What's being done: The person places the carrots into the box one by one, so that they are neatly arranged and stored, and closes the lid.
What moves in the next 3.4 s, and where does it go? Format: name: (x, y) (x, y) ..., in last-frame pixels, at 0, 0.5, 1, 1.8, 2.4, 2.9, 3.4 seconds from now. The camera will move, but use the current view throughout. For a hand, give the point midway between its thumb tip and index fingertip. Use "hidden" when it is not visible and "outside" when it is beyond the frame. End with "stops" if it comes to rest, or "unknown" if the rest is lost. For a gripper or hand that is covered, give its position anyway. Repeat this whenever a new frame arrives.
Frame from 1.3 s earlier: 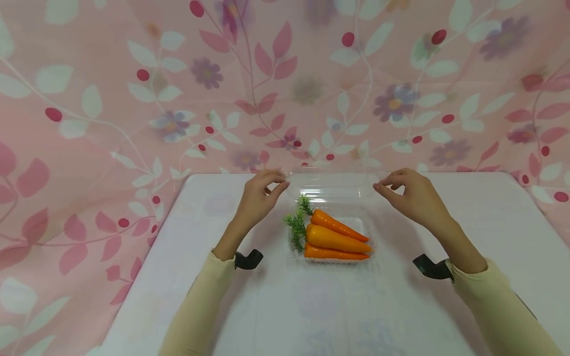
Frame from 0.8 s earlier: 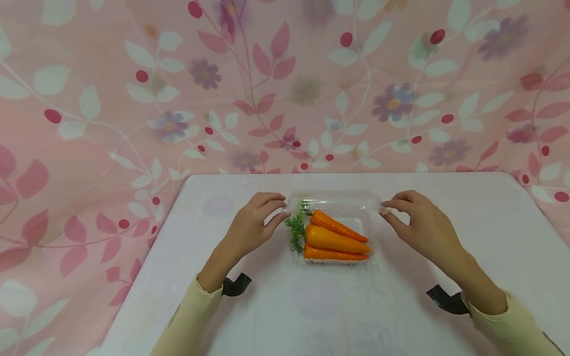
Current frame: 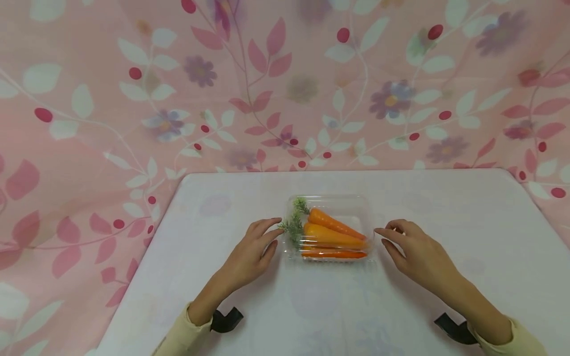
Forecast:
left hand: (279, 239) (283, 239) (285, 250) (288, 255) (289, 259) (288, 255) (287, 256)
right hand: (379, 240) (376, 244) (376, 251) (374, 258) stops

